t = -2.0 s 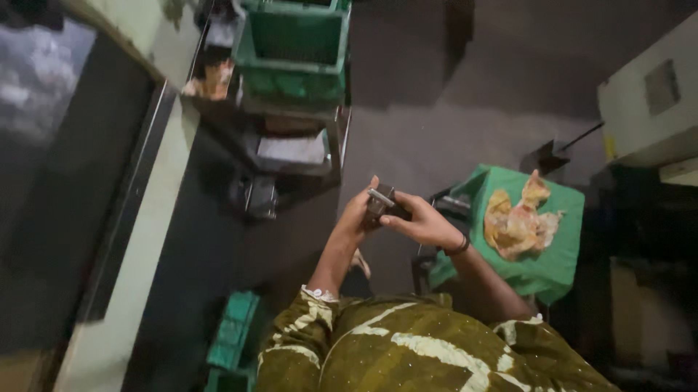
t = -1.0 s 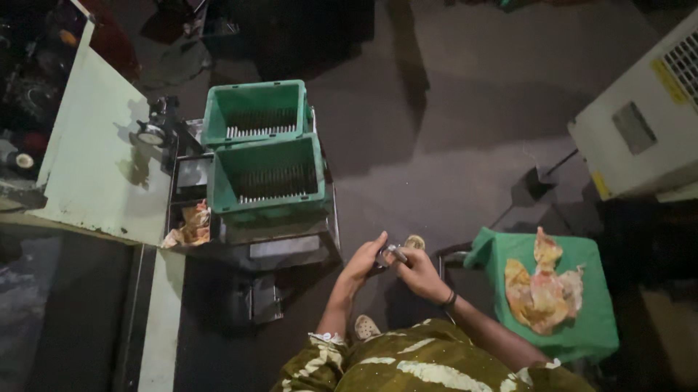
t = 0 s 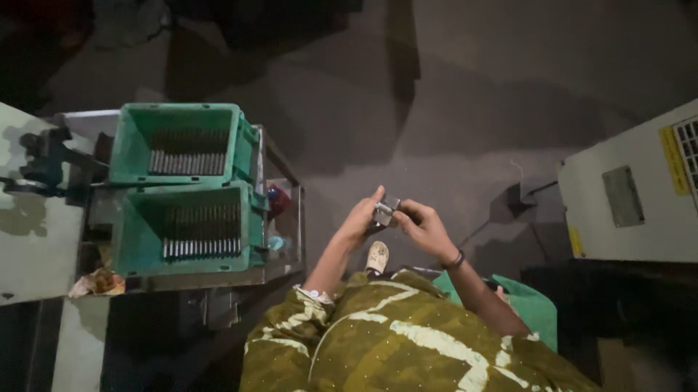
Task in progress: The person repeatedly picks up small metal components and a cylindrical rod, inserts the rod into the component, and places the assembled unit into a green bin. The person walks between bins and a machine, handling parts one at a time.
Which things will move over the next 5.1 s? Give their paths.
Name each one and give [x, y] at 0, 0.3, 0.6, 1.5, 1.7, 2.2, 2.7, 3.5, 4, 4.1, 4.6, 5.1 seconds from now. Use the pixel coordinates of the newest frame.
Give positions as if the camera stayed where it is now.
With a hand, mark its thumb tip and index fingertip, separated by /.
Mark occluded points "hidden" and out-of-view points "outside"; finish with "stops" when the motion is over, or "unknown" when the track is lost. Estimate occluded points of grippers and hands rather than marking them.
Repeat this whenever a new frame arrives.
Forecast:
flat metal snap gauges: [385, 210] [385, 215] [393, 191] [368, 69] [343, 56] [306, 63] [336, 96] [322, 130] [296, 215] [300, 241] [329, 306] outside
cylindrical steel rod: [388, 211] [388, 209] [397, 184] [374, 71] [363, 48] [313, 27] [326, 77] [313, 112] [273, 173] [269, 203] [286, 300] outside
left hand: [379, 189]/[394, 209] [378, 188]/[392, 205] [388, 168]/[399, 189] [363, 47]/[371, 68] [333, 41]/[349, 59] [285, 62]/[302, 56] [316, 111]/[315, 89] [314, 148]/[307, 125] [297, 242]/[294, 223] [301, 269]/[303, 248] [335, 331]/[318, 321] outside
right hand: [397, 215]/[393, 213] [396, 212]/[394, 212] [403, 186]/[401, 187] [370, 77]/[374, 84] [356, 59]/[358, 58] [320, 29]/[315, 30] [333, 78]/[331, 78] [331, 115]/[322, 115] [295, 173]/[282, 180] [290, 202]/[279, 208] [306, 290]/[297, 303] outside

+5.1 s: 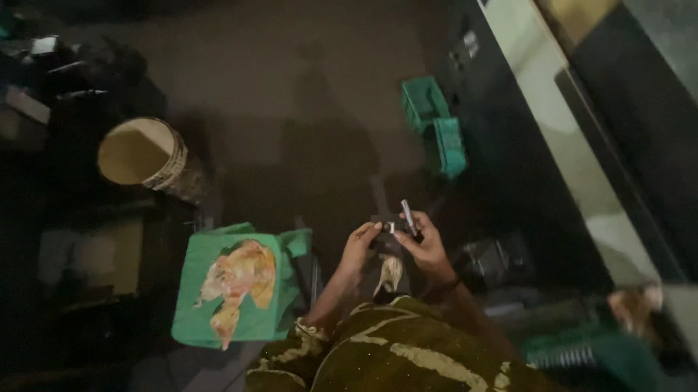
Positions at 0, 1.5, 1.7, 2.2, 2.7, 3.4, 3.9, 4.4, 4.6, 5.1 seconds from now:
flat metal snap gauges: [387, 228] [382, 73] [368, 59] [351, 50] [332, 0] outside outside outside outside outside
cylindrical steel rod: [409, 218] [390, 68] [374, 53] [354, 41] outside outside outside outside outside outside
left hand: [379, 223]/[384, 225] [388, 80]/[389, 64] [376, 67]/[377, 52] [360, 60]/[359, 47] [342, 3]/outside outside outside outside outside outside
right hand: [396, 230]/[400, 214] [397, 76]/[396, 66] [382, 58]/[382, 51] [363, 41]/[362, 48] outside/[342, 6] outside outside outside outside outside

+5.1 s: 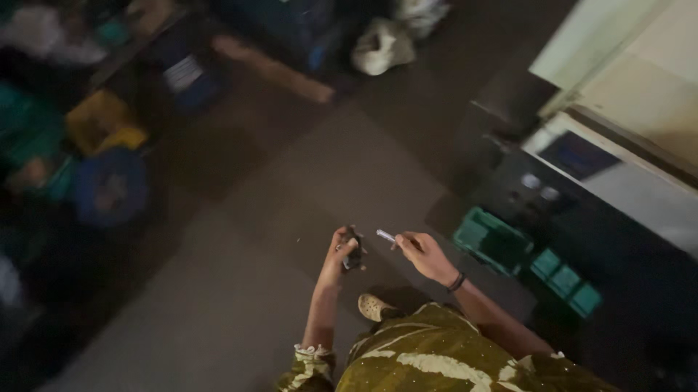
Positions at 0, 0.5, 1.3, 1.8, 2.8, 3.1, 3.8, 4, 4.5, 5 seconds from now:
flat metal snap gauges: [351, 252] [432, 267] outside outside outside outside outside outside outside outside
cylindrical steel rod: [392, 238] [477, 268] outside outside outside outside outside outside outside outside
left hand: [353, 242]/[349, 228] [414, 236]/[444, 248] [573, 374]/outside outside outside outside outside outside outside outside
right hand: [398, 240]/[397, 252] [487, 272]/[475, 282] outside outside outside outside outside outside outside outside

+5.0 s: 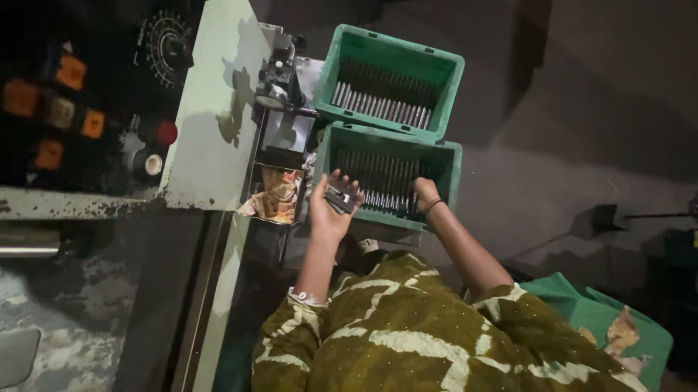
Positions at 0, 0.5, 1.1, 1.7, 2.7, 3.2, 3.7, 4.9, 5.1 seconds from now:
flat metal snap gauges: [339, 197] [351, 186] [345, 180] [349, 183] [304, 211] [51, 204] hidden hidden hidden
cylindrical steel rod: hidden hidden hidden [354, 80] [344, 86] [270, 159] [235, 195] outside outside
gray sliding machine door with bar handle: [76, 316] [76, 316] [76, 316] [76, 316] [76, 316] [76, 316] outside outside outside
left hand: [323, 176]/[336, 174] [339, 163]/[350, 163] [330, 158]/[342, 157] [330, 163]/[342, 161] [286, 196]/[285, 189] [71, 180]/[34, 196] [57, 118]/[38, 116] outside outside
right hand: [405, 177]/[403, 177] [398, 177]/[397, 175] [364, 99]/[356, 86] [354, 85]/[344, 77] [347, 71]/[340, 89] [271, 150]/[255, 168] [244, 182]/[225, 189] outside outside

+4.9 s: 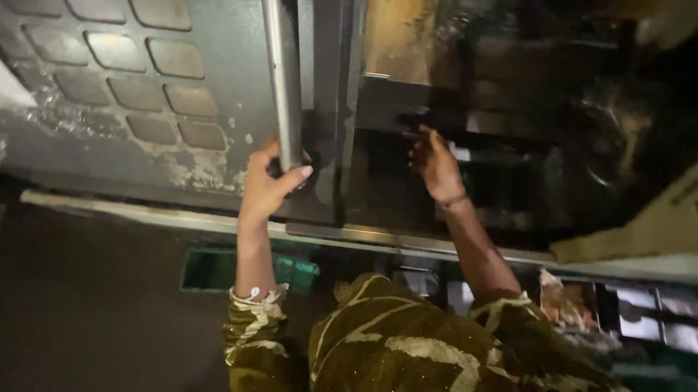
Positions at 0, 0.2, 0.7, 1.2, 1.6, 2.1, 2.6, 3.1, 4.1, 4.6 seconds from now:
cylindrical steel rod: [420, 133] [388, 97] [408, 88] [379, 95] hidden hidden hidden hidden hidden hidden
cylindrical steel rod: hidden hidden hidden hidden [393, 84] [372, 94] [375, 94] [386, 90] [653, 265] outside
gray sliding machine door with bar handle: [153, 98] [108, 97] [98, 85] [90, 85] [93, 87] [96, 83] [98, 83] [93, 71] [194, 86] [453, 110]
left hand: [309, 170]/[305, 161] [276, 145]/[261, 136] [273, 140]/[250, 134] [271, 139]/[247, 135] [271, 145]/[247, 141] [270, 146]/[246, 138] [270, 146]/[246, 143] [270, 147]/[251, 141] [347, 178]/[340, 157] [610, 210]/[594, 191]
right hand: [436, 130]/[420, 126] [385, 70]/[379, 74] [437, 53]/[409, 58] [390, 45]/[370, 72] [383, 57]/[394, 54] [365, 96]/[392, 61] [366, 94]/[388, 63] [370, 87]/[383, 70] [641, 250]/[638, 247] outside

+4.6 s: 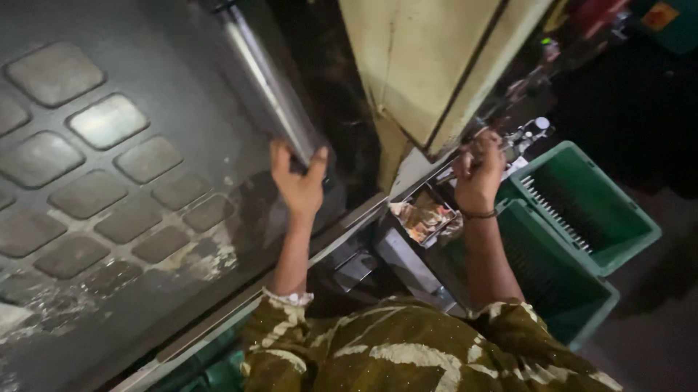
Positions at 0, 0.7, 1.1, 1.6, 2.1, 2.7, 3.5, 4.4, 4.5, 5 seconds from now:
flat metal snap gauges: hidden hidden [364, 267] [358, 314] outside outside outside outside outside outside
cylindrical steel rod: [478, 152] [454, 184] [412, 235] [363, 280] [326, 361] outside outside outside outside outside
gray sliding machine door with bar handle: [109, 191] [202, 185] [193, 210] [193, 210] [193, 210] [193, 210] hidden hidden hidden hidden
left hand: [322, 150]/[302, 146] [379, 110]/[362, 108] [352, 255]/[353, 249] [342, 312]/[338, 295] outside outside outside outside outside outside
right hand: [486, 138]/[483, 140] [442, 189]/[439, 186] [414, 245]/[405, 232] [377, 280]/[367, 273] [334, 369]/[323, 358] outside outside outside outside outside

